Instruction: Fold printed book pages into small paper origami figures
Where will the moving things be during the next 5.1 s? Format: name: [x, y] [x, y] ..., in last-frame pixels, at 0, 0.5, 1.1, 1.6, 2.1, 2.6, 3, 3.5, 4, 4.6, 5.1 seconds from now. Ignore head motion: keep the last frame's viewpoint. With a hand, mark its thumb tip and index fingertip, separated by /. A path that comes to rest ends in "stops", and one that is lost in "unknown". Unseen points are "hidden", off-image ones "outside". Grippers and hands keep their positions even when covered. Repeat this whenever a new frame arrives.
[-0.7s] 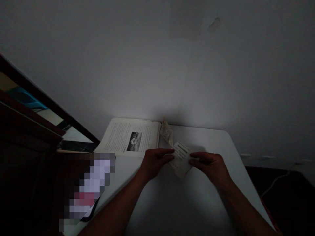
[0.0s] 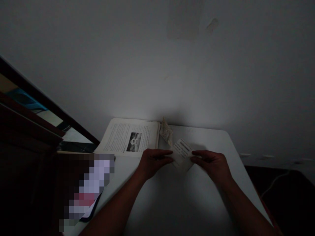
folded square of printed book page: [182, 156] [181, 153] [181, 154] [181, 156] [179, 151] [178, 153] [181, 151] [181, 149] [183, 153] [190, 162] [187, 166]
left hand: [173, 160]/[172, 152] [172, 160]/[170, 150] [171, 160]/[170, 154] [172, 160]/[170, 154] [180, 165]/[179, 154] [180, 170]/[180, 163] [183, 172]/[182, 169] [180, 167]/[178, 168] [181, 169]/[180, 167] [181, 183]/[185, 168] [184, 190]/[187, 171]
right hand: [191, 159]/[190, 153] [192, 160]/[192, 151] [191, 161]/[192, 156] [191, 161]/[192, 156] [189, 159]/[194, 142] [187, 162]/[189, 147] [191, 158]/[192, 147] [191, 158]/[190, 148] [195, 155]/[193, 146] [194, 155]/[192, 147] [189, 158]/[188, 150]

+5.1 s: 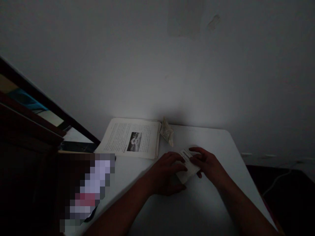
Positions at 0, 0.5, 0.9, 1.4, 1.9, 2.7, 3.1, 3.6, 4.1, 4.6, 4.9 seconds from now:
folded square of printed book page: [188, 166] [186, 164] [186, 163] [184, 162] [184, 165] [185, 169] [185, 172] stops
left hand: [186, 190]/[188, 171] [186, 183]/[186, 171] [187, 182]/[183, 170] [174, 167]/[173, 168] [174, 163]/[174, 161] [175, 161]/[175, 162] [173, 164]/[175, 164] [174, 164]/[176, 163] [173, 164]/[175, 164] [174, 164]/[176, 164] [175, 165]/[177, 161]
right hand: [190, 158]/[189, 150] [196, 163]/[193, 157] [195, 175]/[191, 170] [197, 172]/[193, 169] [196, 168]/[194, 169] [195, 162]/[197, 168] [194, 163]/[196, 167] [193, 162]/[196, 167] stops

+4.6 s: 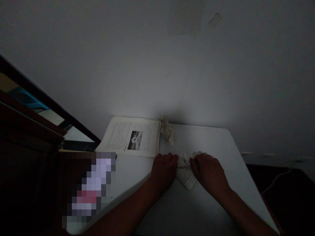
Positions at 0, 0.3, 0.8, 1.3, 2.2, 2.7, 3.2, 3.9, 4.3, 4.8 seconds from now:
left hand: [174, 163]/[176, 162] [175, 163]/[177, 159] [182, 164]/[179, 161] [184, 162]/[181, 157] [184, 163]/[184, 156] [184, 163]/[185, 156] [186, 166]/[185, 156] [186, 167]/[185, 155] stops

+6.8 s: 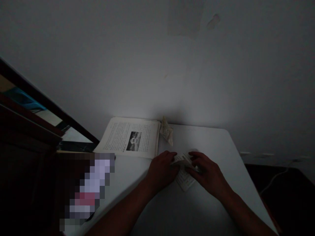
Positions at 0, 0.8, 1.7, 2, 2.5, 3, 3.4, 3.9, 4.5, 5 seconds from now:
folded square of printed book page: [185, 171] [183, 168] [182, 166] [181, 166] [182, 169] [180, 166] [181, 166] [178, 165] stops
left hand: [178, 167]/[178, 155] [182, 168]/[180, 161] [180, 165]/[178, 156] [180, 166]/[179, 158] [182, 168]/[180, 160] [181, 164]/[178, 163] [181, 164]/[178, 164] [178, 163]/[175, 164] stops
right hand: [190, 168]/[193, 169] [185, 167]/[190, 154] [185, 166]/[188, 152] [185, 167]/[189, 163] [185, 167]/[190, 166] [188, 166]/[190, 164] [185, 166]/[190, 164] [186, 165]/[188, 163] [187, 165]/[195, 165] [190, 163]/[192, 160]

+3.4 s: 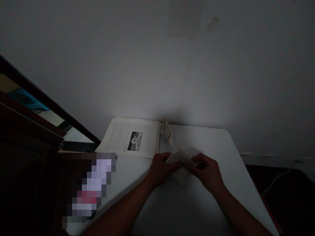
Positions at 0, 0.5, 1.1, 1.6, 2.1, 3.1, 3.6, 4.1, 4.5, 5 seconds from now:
folded square of printed book page: [181, 166] [179, 164] [179, 165] [178, 164] [178, 164] [183, 167] [184, 167] [188, 166] [190, 166] [185, 164]
left hand: [182, 164]/[179, 164] [179, 163]/[176, 164] [180, 164]/[177, 164] [179, 163]/[176, 162] [178, 163]/[176, 158] [183, 166]/[180, 162] [184, 169]/[181, 161] [184, 170]/[179, 159] [182, 170]/[178, 157] [182, 169]/[180, 159]
right hand: [186, 165]/[191, 164] [186, 164]/[189, 163] [188, 165]/[195, 165] [190, 163]/[192, 160] [189, 166]/[189, 160] [187, 166]/[186, 162] [185, 168]/[186, 160] [187, 168]/[188, 157] [191, 166]/[192, 155] [186, 165]/[187, 157]

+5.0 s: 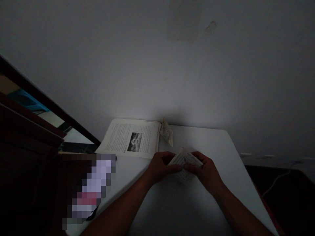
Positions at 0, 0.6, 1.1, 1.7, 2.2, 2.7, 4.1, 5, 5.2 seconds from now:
folded square of printed book page: [185, 165] [179, 166] [178, 168] [178, 170] [181, 183] [185, 180] [180, 159] [184, 151] [184, 152]
left hand: [182, 169]/[180, 160] [181, 166]/[178, 160] [181, 169]/[177, 159] [180, 171]/[177, 159] [180, 183]/[179, 163] [182, 182]/[184, 165] [171, 160]/[172, 152] [169, 155]/[170, 158] [169, 155]/[170, 160]
right hand: [186, 166]/[187, 158] [184, 166]/[185, 159] [187, 170]/[185, 159] [192, 174]/[187, 161] [191, 170]/[187, 154] [195, 173]/[197, 170] [196, 167]/[196, 161] [200, 157]/[199, 157] [199, 157]/[198, 158]

